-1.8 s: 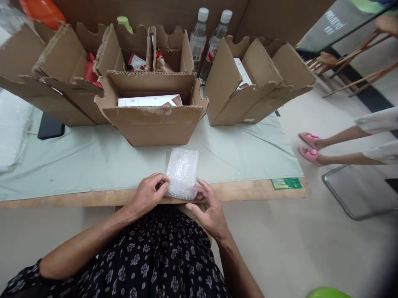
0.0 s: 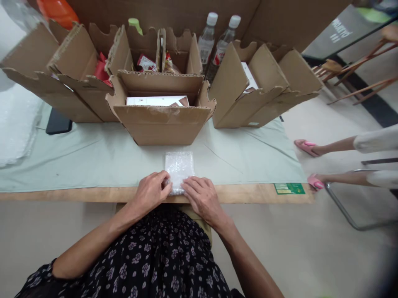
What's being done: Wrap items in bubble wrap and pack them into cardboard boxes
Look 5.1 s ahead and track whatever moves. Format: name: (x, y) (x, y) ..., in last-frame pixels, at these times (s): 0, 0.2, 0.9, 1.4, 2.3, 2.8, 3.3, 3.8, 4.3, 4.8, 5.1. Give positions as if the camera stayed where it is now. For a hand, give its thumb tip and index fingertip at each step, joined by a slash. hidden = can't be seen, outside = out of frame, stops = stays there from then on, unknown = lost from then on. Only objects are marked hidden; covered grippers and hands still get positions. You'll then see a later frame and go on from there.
bubble wrap sheet: (179, 172) (180, 172) (184, 164) (176, 181) (208, 98) (202, 101) (196, 104) (200, 109) stops
cardboard box with white carton: (161, 112) (161, 112) (161, 112) (161, 112) (161, 112) (161, 112) (161, 112) (161, 112) (167, 116) (179, 125) (198, 143)
left hand: (169, 185)/(170, 183) (172, 191)/(175, 181) (166, 177)/(166, 173) (176, 183)/(175, 173) (157, 173)/(161, 165) (160, 173)/(165, 170) (161, 173)/(166, 170) (152, 169)/(156, 161) (155, 142)/(141, 123) (152, 163)/(139, 139) (170, 187)/(158, 158)
right hand: (186, 191)/(179, 186) (186, 187)/(179, 183) (189, 176)/(185, 169) (183, 194)/(187, 169) (212, 85)/(215, 89) (202, 100)/(195, 100) (199, 102)/(196, 99) (203, 94)/(194, 91) (198, 135)/(202, 119) (208, 147)/(217, 131) (228, 153)/(234, 141)

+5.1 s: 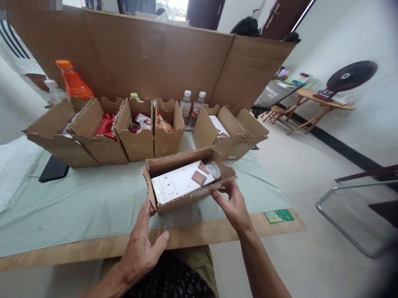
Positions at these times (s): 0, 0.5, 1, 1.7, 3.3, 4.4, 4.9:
cardboard box with white carton: (187, 182) (190, 167) (196, 161) (199, 145) (190, 132) (188, 131) (181, 124)
cardboard box with cracker bag: (168, 129) (168, 129) (168, 129) (168, 129) hidden (144, 175) (147, 174)
left hand: (164, 229)/(152, 199) (184, 239)/(185, 203) (201, 233)/(207, 199) (207, 200)/(210, 177) (166, 206)/(156, 179) (128, 193)/(118, 187) (127, 193)/(119, 187)
right hand: (212, 190)/(216, 178) (211, 156)/(209, 147) (217, 157)/(206, 149) (217, 159)/(205, 158) unknown

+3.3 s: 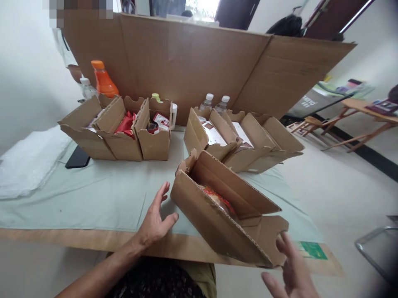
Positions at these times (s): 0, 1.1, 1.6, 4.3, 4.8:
cardboard box with cracker bag: hidden (156, 176) (158, 175) (183, 165) (183, 165)
left hand: (174, 212)/(167, 182) (138, 192)/(129, 183) (138, 191)/(130, 183) unknown

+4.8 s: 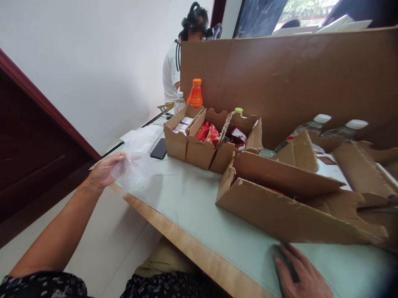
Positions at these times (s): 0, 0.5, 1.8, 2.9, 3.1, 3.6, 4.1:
bubble wrap sheet: (132, 171) (183, 247) (248, 255) (254, 253) (244, 254) (244, 252) (240, 255)
left hand: (126, 157)/(126, 159) (178, 214)/(176, 219) (217, 243)/(226, 243) (203, 220)/(205, 224) (185, 223)/(197, 228) (212, 234)/(219, 236) (200, 223)/(197, 223)
right hand: (276, 258)/(275, 248) (232, 284)/(230, 244) (238, 260)/(231, 243) outside outside (282, 285)/(274, 268) (286, 276)/(282, 275)

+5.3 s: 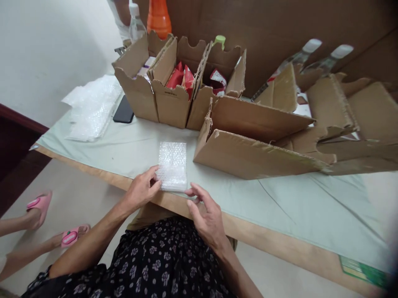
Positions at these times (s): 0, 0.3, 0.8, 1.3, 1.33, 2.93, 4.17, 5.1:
cardboard box with cracker bag: (255, 142) (255, 142) (255, 142) (255, 142) (255, 142) (255, 142) (255, 142) (265, 189)
bubble wrap sheet: (172, 167) (171, 166) (169, 173) (169, 170) (169, 170) hidden (273, 88) (273, 88)
left hand: (160, 181)/(163, 168) (159, 181)/(159, 164) (159, 186)/(164, 178) (158, 177)/(160, 167) (158, 176)/(159, 167) (218, 154)/(230, 149) (205, 158)/(193, 123) (216, 181)/(208, 153)
right hand: (189, 199)/(189, 181) (178, 190)/(170, 184) (178, 182)/(173, 178) (174, 185)/(170, 178) (174, 184)/(170, 178) unknown

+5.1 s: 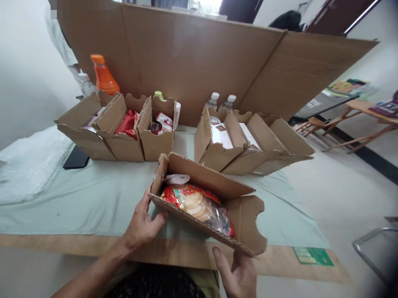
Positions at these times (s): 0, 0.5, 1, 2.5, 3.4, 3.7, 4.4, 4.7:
cardboard box with cracker bag: (205, 205) (200, 202) (208, 187) (190, 133) stops
cardboard box with dark red packets: (157, 129) (157, 129) (157, 129) (157, 129) (157, 129) (161, 127) (166, 181) (193, 199)
left hand: (168, 209)/(160, 183) (158, 209)/(151, 192) (171, 183)/(164, 168) (171, 179)/(168, 167) (170, 175)/(164, 160) (153, 170)/(149, 158) (112, 210)/(109, 194) (132, 218)/(124, 191)
right hand: (218, 246)/(223, 230) (226, 229)/(226, 208) (219, 222)/(221, 207) (194, 184)/(191, 181) (184, 177)/(182, 165) (162, 140)/(167, 127) (185, 217)/(179, 217) (253, 236)/(271, 208)

